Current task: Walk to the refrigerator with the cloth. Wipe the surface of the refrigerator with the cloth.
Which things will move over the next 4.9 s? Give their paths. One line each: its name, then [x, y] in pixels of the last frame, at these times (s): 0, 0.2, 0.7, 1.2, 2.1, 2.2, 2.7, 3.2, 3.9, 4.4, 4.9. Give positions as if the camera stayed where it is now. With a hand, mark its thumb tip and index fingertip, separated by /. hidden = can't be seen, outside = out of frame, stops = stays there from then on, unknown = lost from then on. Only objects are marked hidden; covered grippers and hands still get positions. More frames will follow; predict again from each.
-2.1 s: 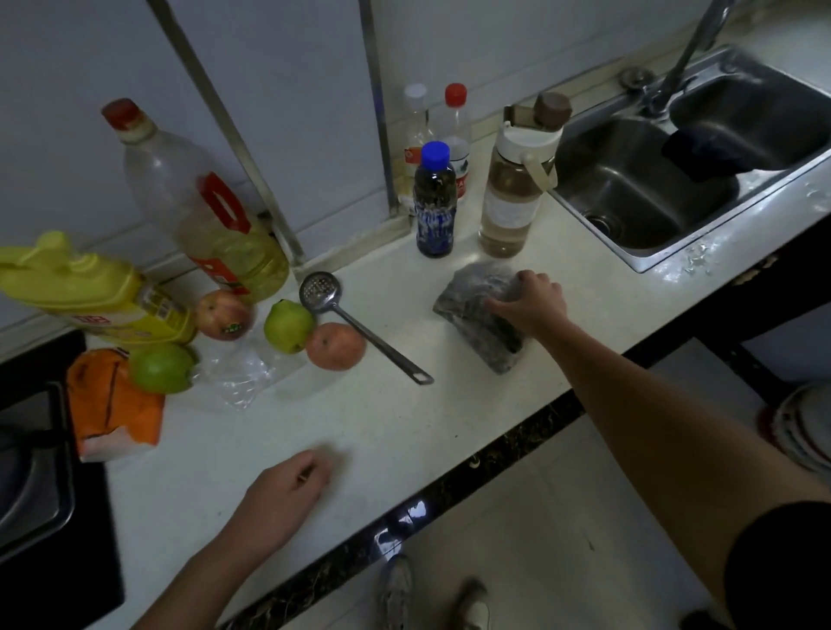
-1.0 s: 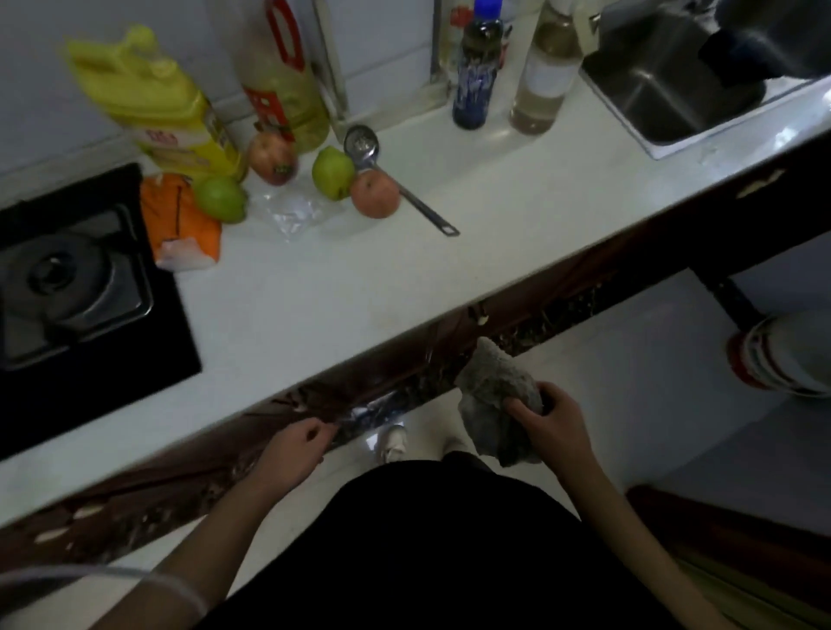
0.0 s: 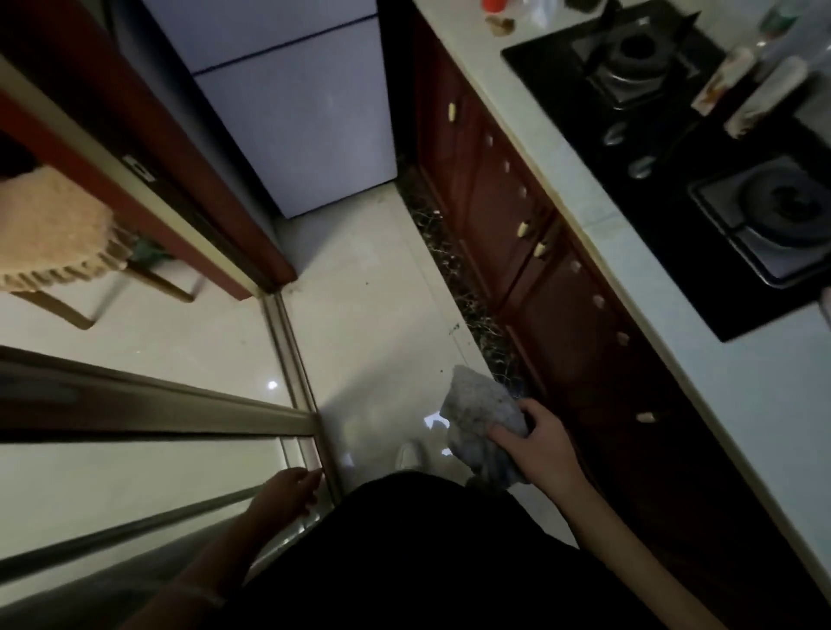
gray cloth: [482, 423] [455, 373] [385, 232] [320, 138] outside outside outside outside outside outside outside
left hand: [314, 477]/[314, 498] [313, 422]/[309, 445] [272, 363]/[281, 369] [244, 266]/[254, 274] [206, 63]/[215, 63] outside/[196, 11] outside outside outside outside outside
right hand: [487, 428]/[500, 419] [460, 376]/[472, 367] [389, 229]/[395, 224] [319, 136]/[325, 131] outside outside outside unknown

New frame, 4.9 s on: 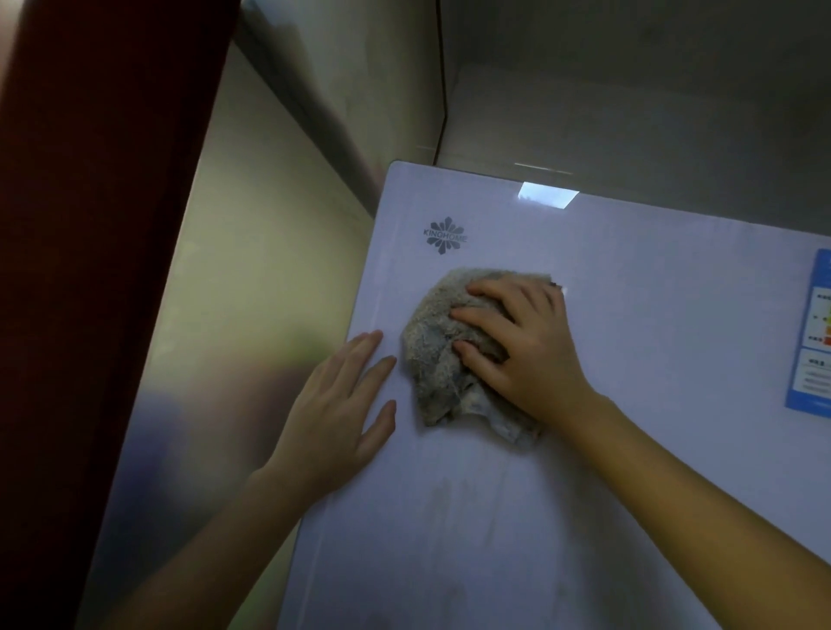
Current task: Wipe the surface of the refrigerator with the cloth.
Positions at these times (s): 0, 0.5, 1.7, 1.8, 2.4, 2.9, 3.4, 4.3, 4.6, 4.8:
gray cloth: [475, 351] [496, 326] [493, 396] [506, 375] [524, 358] [524, 414] [470, 449] [596, 425] [614, 486] [663, 522]
left hand: [388, 399]/[383, 358] [390, 401]/[383, 358] [394, 401]/[386, 358] [394, 401]/[387, 359] [389, 422]/[385, 374] [394, 425]/[387, 375] [395, 427]/[387, 375] [398, 429]/[387, 377] [433, 430]/[420, 378] [497, 441]/[488, 387]
right hand: [458, 334]/[461, 308] [468, 339]/[492, 277] [476, 375]/[491, 334] [494, 351]/[510, 313] [512, 333]/[522, 295] [511, 395]/[511, 353] [453, 439]/[446, 397] [581, 408]/[584, 364] [595, 469]/[591, 421] [641, 506]/[632, 456]

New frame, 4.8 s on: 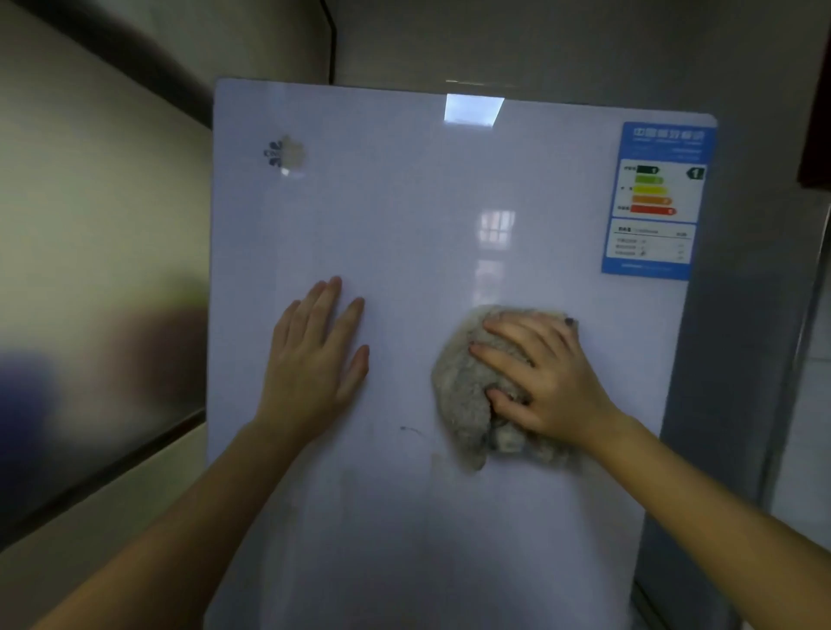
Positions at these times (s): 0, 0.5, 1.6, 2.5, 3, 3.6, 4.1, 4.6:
gray cloth: [503, 384] [576, 408] [561, 440] [463, 417] [405, 388] [365, 405] [402, 508] [468, 541]
left hand: [359, 343]/[348, 297] [410, 348]/[399, 304] [385, 349]/[373, 310] [265, 436]/[247, 396] [261, 441]/[251, 397] [260, 449]/[253, 401] [275, 461]/[268, 417] [370, 479]/[362, 436]
right hand: [486, 376]/[477, 336] [558, 397]/[554, 355] [536, 437]/[522, 394] [445, 401]/[440, 365] [389, 378]/[387, 343] [353, 398]/[349, 358] [388, 505]/[378, 467] [457, 534]/[449, 491]

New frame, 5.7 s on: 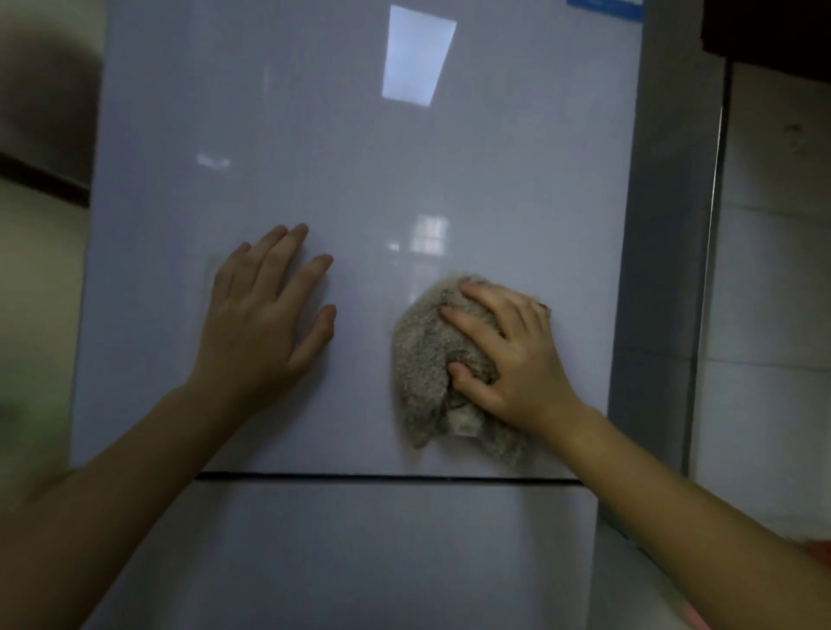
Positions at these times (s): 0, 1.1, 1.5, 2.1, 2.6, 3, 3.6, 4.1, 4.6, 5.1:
gray cloth: [464, 364] [315, 408] [277, 305] [247, 393] [339, 496] [450, 523] [476, 503] [274, 489] [249, 497] [197, 345]
left hand: [324, 301]/[316, 254] [161, 432]/[157, 375] [148, 443]/[145, 388] [139, 455]/[134, 402] [145, 451]/[141, 399] [206, 486]/[197, 428] [213, 490]/[204, 426] [122, 545]/[117, 481] [120, 560]/[116, 499] [116, 573]/[117, 508]
right hand: [450, 351]/[452, 302] [298, 392]/[289, 340] [248, 291]/[258, 230] [224, 385]/[226, 327] [326, 482]/[325, 430] [439, 504]/[444, 451] [463, 484]/[472, 432] [242, 491]/[247, 431] [227, 495]/[217, 441] [154, 337]/[164, 275]

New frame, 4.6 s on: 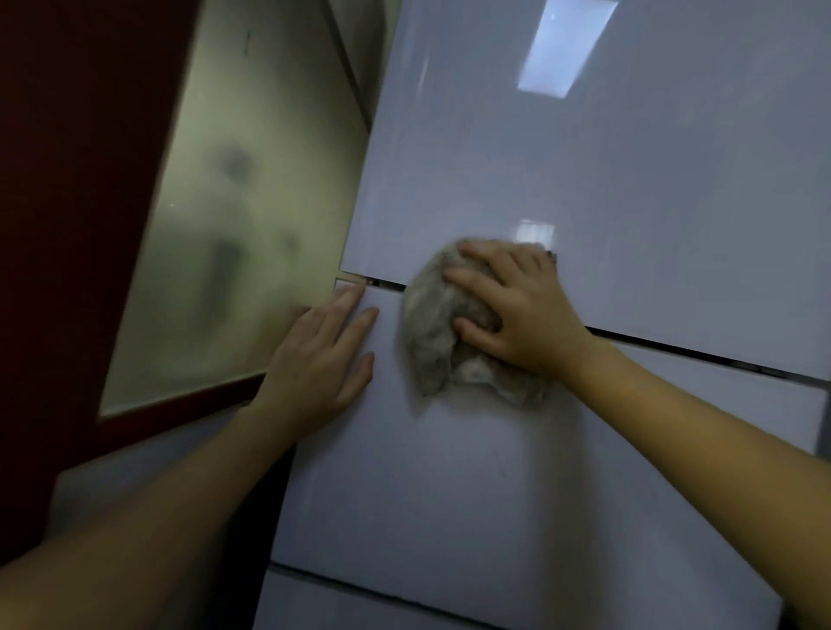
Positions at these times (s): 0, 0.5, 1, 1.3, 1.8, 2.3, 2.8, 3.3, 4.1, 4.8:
gray cloth: [473, 321] [447, 188] [435, 245] [483, 285] [507, 305] [525, 312] [606, 360] [710, 352] [587, 232] [552, 80]
left hand: [369, 350]/[364, 309] [367, 358]/[365, 315] [372, 360]/[368, 318] [372, 363]/[370, 321] [371, 365]/[368, 322] [374, 364]/[371, 322] [402, 346]/[395, 300] [429, 331]/[426, 283] [385, 306]/[385, 268] [428, 80]/[418, 58]
right hand: [457, 314]/[453, 269] [426, 169]/[436, 126] [415, 234]/[418, 187] [461, 274]/[472, 222] [485, 287]/[473, 280] [495, 305]/[499, 283] [578, 368]/[584, 316] [680, 344]/[701, 297] [554, 240]/[562, 186] [528, 90]/[520, 44]

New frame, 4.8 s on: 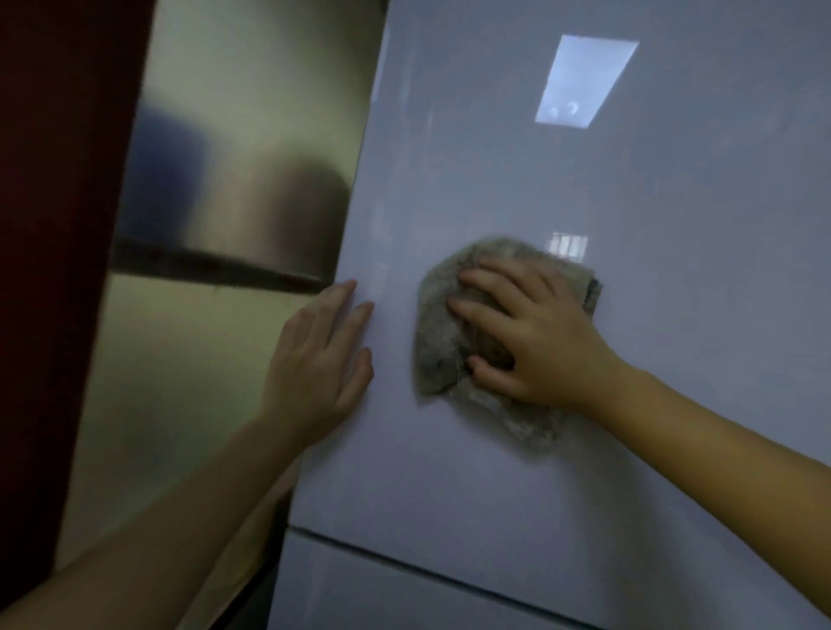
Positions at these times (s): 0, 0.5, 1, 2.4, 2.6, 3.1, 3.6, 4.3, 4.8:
gray cloth: [500, 336] [573, 93] [559, 57] outside [690, 9] [814, 24] [793, 92] [680, 72] [577, 183]
left hand: [363, 347]/[358, 306] [425, 133]/[417, 106] [434, 108]/[424, 67] [436, 118]/[428, 86] [499, 104]/[491, 67] [551, 113]/[538, 73] [535, 111]/[526, 72] [434, 157]/[427, 125] [403, 179]/[397, 146]
right hand: [474, 347]/[465, 293] [541, 108]/[535, 58] [525, 71]/[523, 20] [612, 6]/outside [652, 13]/outside [776, 33]/outside [753, 107]/[741, 50] [639, 83]/[637, 33] [550, 194]/[535, 154]

